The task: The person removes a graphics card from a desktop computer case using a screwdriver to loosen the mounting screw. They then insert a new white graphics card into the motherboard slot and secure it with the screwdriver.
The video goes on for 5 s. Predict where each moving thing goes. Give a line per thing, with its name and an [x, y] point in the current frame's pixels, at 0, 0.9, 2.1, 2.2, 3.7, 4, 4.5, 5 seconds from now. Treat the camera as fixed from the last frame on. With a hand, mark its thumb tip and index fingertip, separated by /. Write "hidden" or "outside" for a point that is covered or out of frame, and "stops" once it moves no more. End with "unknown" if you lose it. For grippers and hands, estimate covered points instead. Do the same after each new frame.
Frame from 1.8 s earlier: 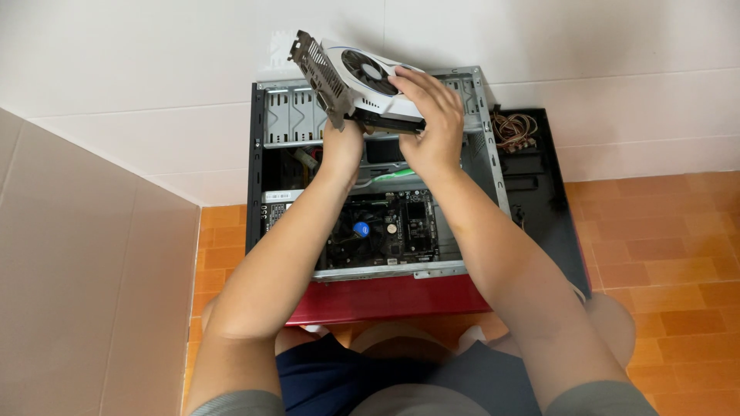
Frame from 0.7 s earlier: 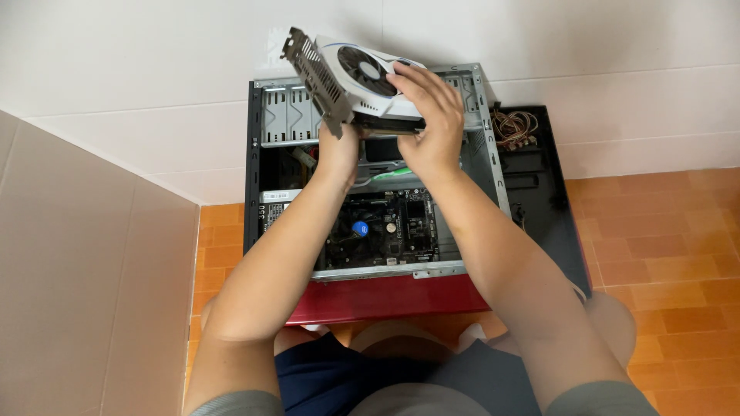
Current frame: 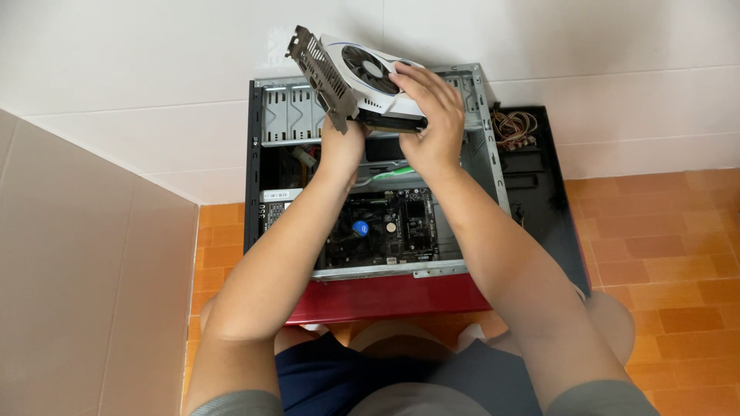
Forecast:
black graphics card circuit board with metal bracket: [375, 117] [374, 142] [374, 121] [373, 121] [371, 124] stops
left hand: [364, 125]/[370, 92] [351, 119]/[363, 116] [362, 111]/[367, 87] [360, 110]/[364, 84] [363, 116]/[363, 97] [365, 109]/[355, 87] [359, 103]/[364, 84] [347, 103]/[358, 103]

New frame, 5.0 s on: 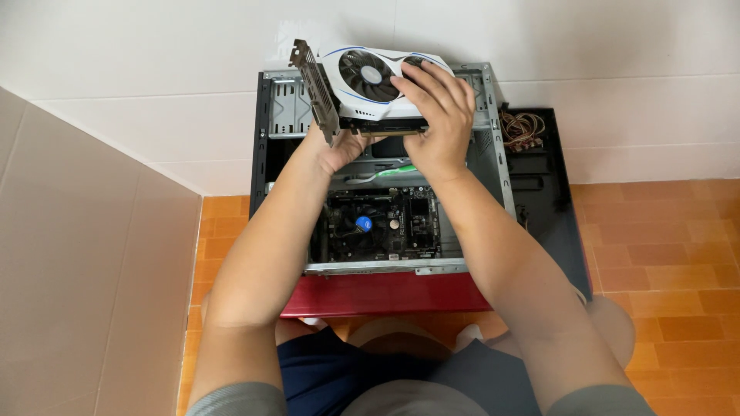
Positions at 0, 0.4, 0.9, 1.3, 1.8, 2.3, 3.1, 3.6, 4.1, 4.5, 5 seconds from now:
white dual-fan graphics card cooler: [391, 83] [392, 78] [392, 78] [388, 80] [387, 81] [394, 73] [439, 63] [427, 69] [424, 70] [421, 73] [415, 65]
black graphics card circuit board with metal bracket: [377, 124] [380, 116] [379, 114] [377, 117] [375, 118] [378, 83] [410, 57] [398, 64] [401, 68] [398, 72] [393, 77]
left hand: [354, 98]/[365, 99] [362, 100]/[374, 85] [359, 117]/[370, 106] [367, 118]/[370, 95] [366, 111]/[367, 83] [362, 92]/[362, 105] [359, 94]/[364, 92] [362, 93]/[366, 95] [373, 79]/[391, 99] [407, 104]/[405, 98] [406, 105]/[405, 116]
right hand: [421, 121]/[394, 79] [423, 123]/[402, 75] [422, 127]/[400, 74] [421, 128]/[396, 76] [415, 127]/[394, 80] [412, 107]/[407, 67] [411, 90]/[440, 58] [403, 95]/[429, 62] [408, 95]/[431, 63] [413, 95]/[431, 62] [415, 93]/[430, 61]

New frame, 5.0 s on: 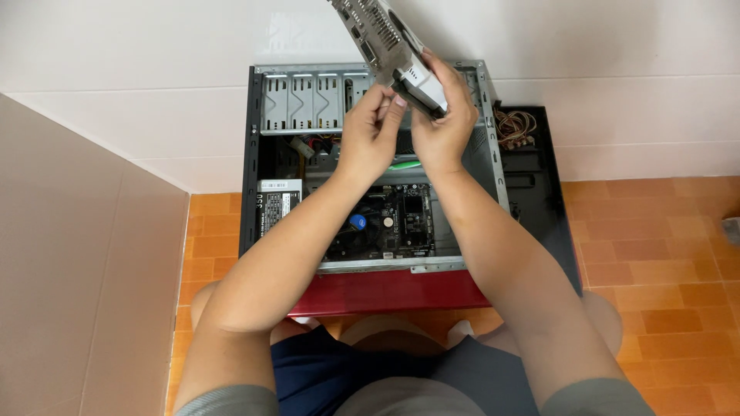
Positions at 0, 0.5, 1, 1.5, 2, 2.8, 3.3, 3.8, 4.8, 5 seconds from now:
black graphics card circuit board with metal bracket: [391, 73] [392, 94] [390, 108] [396, 102] [387, 105] [388, 105] [390, 100] [388, 100] [387, 104] [394, 97]
left hand: [403, 101]/[403, 112] [392, 103]/[395, 114] [391, 118]/[385, 116] [396, 112]/[389, 129] [385, 115]/[379, 117] [390, 115]/[380, 122] [384, 111]/[379, 123] [384, 107]/[379, 125] [381, 108]/[376, 123] [377, 102]/[370, 117]
right hand: [412, 90]/[429, 56] [422, 90]/[423, 59] [426, 95]/[411, 64] [436, 110]/[420, 60] [431, 112]/[414, 64] [431, 110]/[415, 62] [432, 111]/[416, 60] [428, 103]/[413, 62] [427, 111]/[410, 66] [432, 110]/[421, 60]

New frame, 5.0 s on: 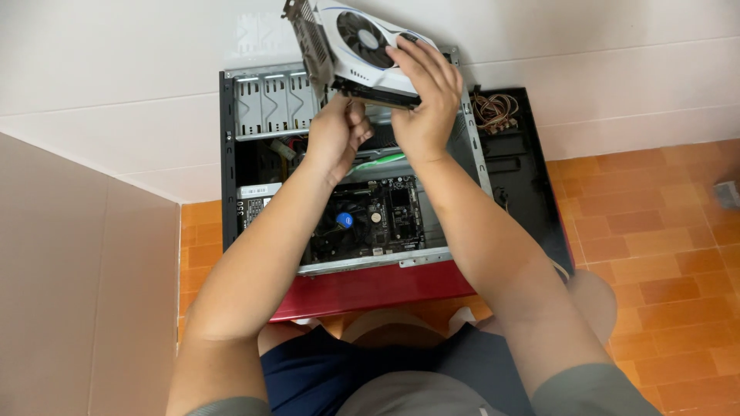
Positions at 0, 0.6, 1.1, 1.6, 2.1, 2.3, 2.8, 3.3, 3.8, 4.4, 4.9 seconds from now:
white dual-fan graphics card cooler: [379, 52] [395, 56] [435, 37] [389, 61] [354, 79] [353, 74] hidden hidden hidden hidden [445, 45]
black graphics card circuit board with metal bracket: [365, 91] [375, 60] [401, 34] [394, 51] [406, 56] [406, 54] [401, 53] [401, 48] [404, 47] [407, 45] [410, 32]
left hand: [351, 97]/[345, 114] [340, 90]/[340, 104] [353, 88]/[351, 119] [410, 180]/[374, 194] [474, 293]/[446, 313] [482, 324]/[469, 337] [501, 314]/[491, 306] [412, 281]/[412, 272] [490, 311]/[487, 295] [493, 312]/[497, 291] [413, 138]/[416, 133]
right hand: [406, 102]/[388, 51] [385, 83]/[401, 44] [396, 68]/[424, 38] [392, 91]/[401, 63] [401, 81]/[410, 55] [401, 77]/[410, 49] [397, 77]/[409, 50] [398, 74]/[407, 51] [400, 70]/[410, 48] [400, 70]/[412, 46] [403, 60]/[427, 37]

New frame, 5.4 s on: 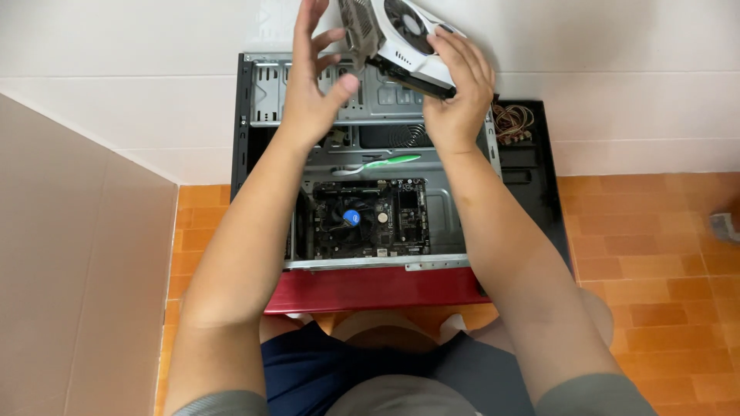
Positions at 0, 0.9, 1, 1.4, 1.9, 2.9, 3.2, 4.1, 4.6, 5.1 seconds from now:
white dual-fan graphics card cooler: [416, 42] [401, 54] [405, 43] [383, 15] [407, 52] [394, 60] [386, 62] [290, 28] [314, 28] [349, 32]
black graphics card circuit board with metal bracket: [398, 72] [382, 89] [390, 66] [429, 60] [437, 95] [439, 96] [426, 99] [390, 90] [390, 90] [400, 116]
left hand: [338, 79]/[313, 2] [399, 130]/[312, 26] [402, 132]/[334, 31] [395, 96]/[368, 36] [358, 93]/[369, 59] [398, 107]/[370, 38] [394, 110]/[363, 35] [313, 60]/[264, 16] [336, 62]/[279, 9] [367, 82]/[314, 14]
right hand: [434, 71]/[434, 39] [409, 77]/[415, 53] [402, 82]/[420, 57] [402, 92]/[417, 56] [400, 92]/[415, 69] [427, 73]/[400, 58] [447, 65]/[396, 49] [406, 75]/[407, 89] [389, 95]/[360, 157] [355, 172]/[361, 145]

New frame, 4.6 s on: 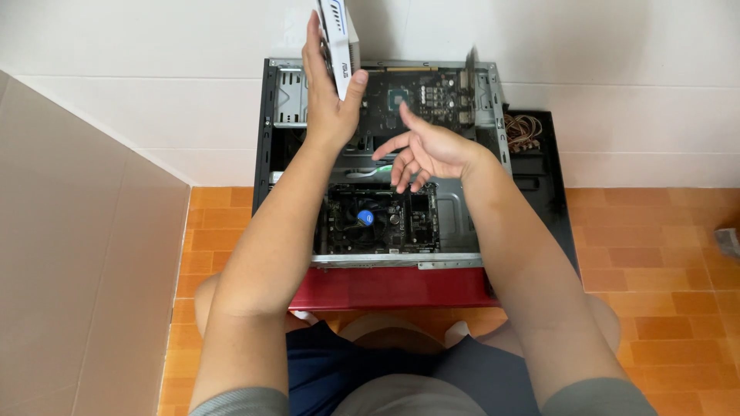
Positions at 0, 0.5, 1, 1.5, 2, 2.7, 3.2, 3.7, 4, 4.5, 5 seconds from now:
white dual-fan graphics card cooler: [340, 37] [372, 41] [364, 41] [357, 47] [349, 41] [398, 69] [414, 81] [412, 81] [415, 76] stops
black graphics card circuit board with metal bracket: [407, 99] [416, 122] [415, 122] [417, 121] [417, 100] [438, 100] [403, 122] stops
left hand: [359, 69]/[308, 18] [388, 87]/[340, 24] [383, 83]/[333, 22] [377, 83]/[328, 22] [366, 75]/[319, 24] [409, 110]/[374, 39] [418, 126]/[392, 47] [412, 128]/[396, 54] [402, 125]/[387, 51] [346, 102]/[347, 92] [350, 92]/[352, 87]
right hand: [407, 101]/[374, 160] [370, 174]/[377, 148] [376, 170]/[371, 132] [386, 158]/[373, 122] [401, 130]/[380, 108] [397, 135]/[396, 96] [423, 89]/[437, 65] [431, 81]/[430, 85] [442, 73]/[425, 85] [452, 63]/[423, 84] [466, 56]/[416, 72]

